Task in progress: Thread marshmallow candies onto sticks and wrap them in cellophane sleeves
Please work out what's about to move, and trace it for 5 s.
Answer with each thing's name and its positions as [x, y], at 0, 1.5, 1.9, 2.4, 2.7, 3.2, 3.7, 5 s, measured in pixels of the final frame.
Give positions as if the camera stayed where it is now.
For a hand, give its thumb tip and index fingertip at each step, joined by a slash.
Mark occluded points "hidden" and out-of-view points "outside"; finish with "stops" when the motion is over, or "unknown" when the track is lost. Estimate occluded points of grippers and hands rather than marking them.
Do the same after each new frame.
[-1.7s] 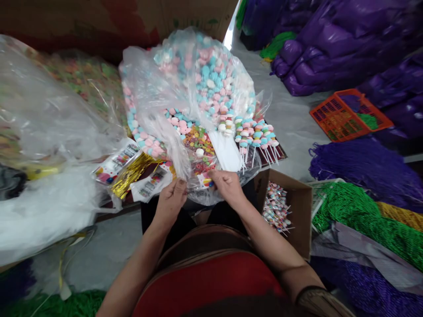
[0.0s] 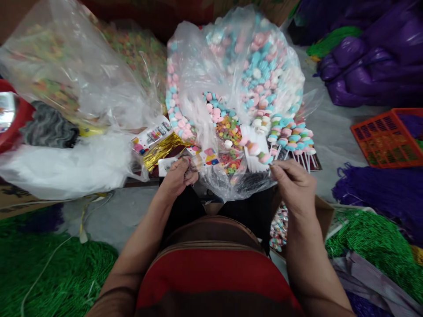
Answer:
marshmallow candy skewer: [255, 150] [237, 115] [243, 125] [259, 133] [262, 135] [263, 135] [250, 146] [241, 147]
printed cellophane sleeve: [202, 158] [197, 160] [214, 168] [225, 163] [223, 161] [220, 160] [216, 162] [228, 168]
white marshmallow: [228, 144] [228, 144] [228, 144] [228, 144] [228, 142] [228, 140] [228, 137] [227, 135]
left hand: [188, 158]/[189, 170] [181, 160]/[184, 172] [203, 172]/[207, 170] [216, 157]/[225, 163] [232, 137]/[225, 141] [224, 139]/[221, 143] [225, 129]/[224, 135] [224, 127]/[223, 140]
right hand: [271, 166]/[269, 164] [257, 112]/[254, 117] [259, 127]/[259, 128] [278, 138]/[275, 140] [281, 142]/[278, 147] [278, 145]/[277, 147] [268, 156]/[266, 156] [251, 162]/[245, 156]

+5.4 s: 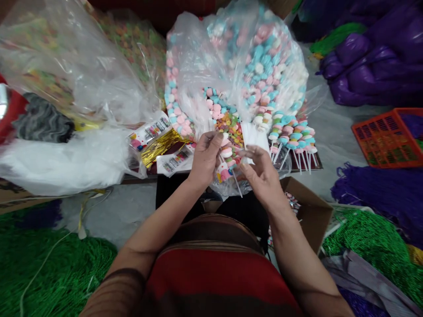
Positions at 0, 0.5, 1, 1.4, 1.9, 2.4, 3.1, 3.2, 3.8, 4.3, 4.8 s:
marshmallow candy skewer: [228, 157] [229, 163] [227, 173] [226, 177] [222, 182] [230, 177] [242, 165] [242, 166] [249, 171] [247, 177] [247, 181]
printed cellophane sleeve: [221, 171] [224, 180] [215, 187] [213, 190] [197, 159] [220, 168] [218, 166] [218, 166] [216, 160] stops
white marshmallow: [223, 138] [231, 149] [227, 158] [224, 160] [221, 171] [225, 161] [242, 154] [243, 155] [249, 154] [244, 168] [244, 171]
left hand: [224, 131]/[220, 138] [232, 141]/[224, 150] [228, 159]/[227, 156] [226, 165]/[224, 159] [180, 132]/[188, 139] [216, 155]/[212, 156] [216, 163]/[209, 169] [215, 162]/[208, 170] [200, 149]/[198, 163] [204, 153]/[200, 164] [203, 148]/[199, 164]
right hand: [235, 162]/[236, 145] [231, 155]/[228, 140] [233, 154]/[225, 168] [226, 156]/[224, 169] [220, 170]/[216, 175] [221, 164]/[218, 161] [226, 159]/[234, 151] [226, 158]/[233, 152] [251, 154]/[238, 152] [227, 172]/[231, 162] [228, 173]/[233, 163]

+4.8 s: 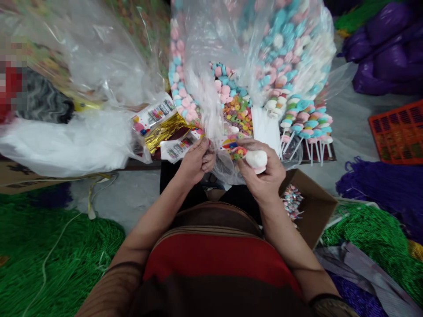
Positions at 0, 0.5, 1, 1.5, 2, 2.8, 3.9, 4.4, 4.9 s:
marshmallow candy skewer: [258, 168] [243, 173] [260, 163] [249, 159] [244, 160] [236, 161] [227, 146] [241, 138] [238, 152]
printed cellophane sleeve: [225, 147] [224, 149] [220, 152] [218, 149] [221, 153] [222, 155] [208, 137] [219, 127] [222, 120]
white marshmallow: [256, 158] [235, 169] [254, 154] [239, 152] [234, 156] [227, 157] [212, 134] [227, 123] [227, 133]
left hand: [211, 133]/[205, 150] [218, 138]/[207, 151] [210, 133]/[202, 148] [207, 134]/[201, 150] [209, 134]/[201, 149] [216, 143]/[207, 151] [200, 119]/[210, 123] [211, 148]/[234, 108] [227, 117]/[233, 122]
right hand: [238, 159]/[244, 148] [229, 171]/[223, 167] [239, 161]/[236, 153] [237, 163]/[231, 146] [233, 167]/[232, 151] [230, 170]/[231, 145] [254, 164]/[252, 161] [262, 162]/[258, 162] [255, 180]/[246, 177]

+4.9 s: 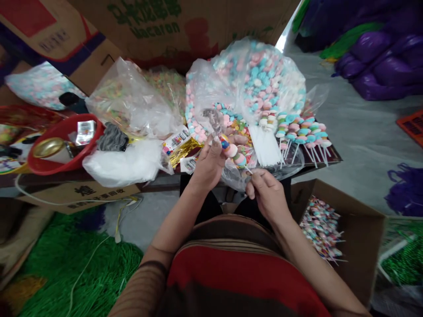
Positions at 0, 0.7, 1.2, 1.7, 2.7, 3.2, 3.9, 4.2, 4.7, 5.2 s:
marshmallow candy skewer: [234, 153] [230, 164] [231, 161] [226, 150] [233, 132] [230, 133] [223, 133] [227, 121] [221, 120] [219, 119]
printed cellophane sleeve: [218, 132] [204, 151] [214, 142] [216, 134] [229, 122] [224, 119] [222, 124] [227, 118] [221, 120] [220, 122]
white marshmallow: [224, 141] [213, 152] [219, 148] [215, 138] [227, 120] [221, 123] [216, 120] [225, 102] [211, 107] [213, 102]
left hand: [219, 129]/[226, 133] [211, 156]/[223, 124] [229, 140]/[232, 140] [219, 137]/[230, 118] [242, 132]/[242, 111] [240, 108]/[234, 123] [234, 107]/[229, 107] [240, 129]/[238, 130] [240, 146]/[228, 155] [228, 120]/[225, 127]
right hand: [253, 174]/[248, 176] [252, 184]/[244, 186] [247, 181]/[240, 189] [238, 166]/[231, 170] [245, 148]/[241, 152] [239, 148]/[234, 152] [232, 155]/[230, 158] [232, 154]/[231, 164] [237, 152]/[234, 156] [232, 157]/[228, 162]

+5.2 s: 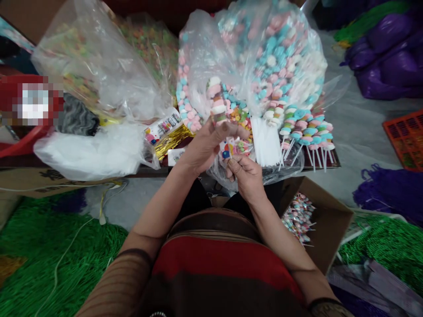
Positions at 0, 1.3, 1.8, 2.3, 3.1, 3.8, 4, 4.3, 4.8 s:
marshmallow candy skewer: [219, 108] [222, 151] [178, 136] [146, 135] [171, 132] [183, 131] [188, 133] [200, 143] [201, 129]
printed cellophane sleeve: [219, 113] [223, 150] [178, 136] [143, 132] [170, 129] [183, 128] [188, 130] [200, 142] [201, 126]
white marshmallow: [214, 83] hidden hidden hidden hidden hidden hidden [207, 128] hidden
gold twist tie: hidden hidden hidden hidden [176, 145] [181, 145] [178, 147] [185, 167] [197, 152]
left hand: [232, 113]/[226, 120] [223, 158]/[220, 169] [176, 145]/[181, 154] [152, 141]/[158, 151] unknown
right hand: [229, 159]/[224, 162] [217, 148]/[224, 141] [181, 136]/[180, 134] [184, 134]/[185, 138] [176, 147]/[177, 147] [187, 148]/[188, 151] [185, 148]/[191, 154] [188, 158]/[191, 155] [194, 144]/[197, 149]

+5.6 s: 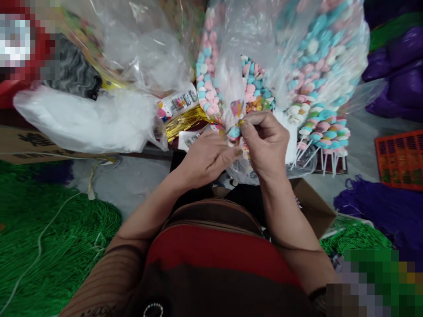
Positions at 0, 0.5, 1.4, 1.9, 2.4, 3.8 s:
marshmallow candy skewer: [233, 135] [232, 138] [302, 208] hidden hidden hidden
printed cellophane sleeve: [235, 126] [232, 133] [304, 203] hidden hidden hidden
gold twist tie: [241, 122] [272, 153] [311, 191] hidden hidden hidden
printed cellophane sleeve: hidden hidden [201, 139] [209, 136] [240, 134] [257, 146]
left hand: [238, 146]/[229, 168] [221, 116]/[216, 155] [253, 169]/[260, 167] [205, 125]/[204, 127] [223, 135]/[221, 138] [245, 144]/[238, 150]
right hand: [243, 121]/[239, 129] [231, 131]/[230, 140] [305, 191]/[308, 191] [328, 210]/[329, 212] [262, 148]/[258, 142] unknown

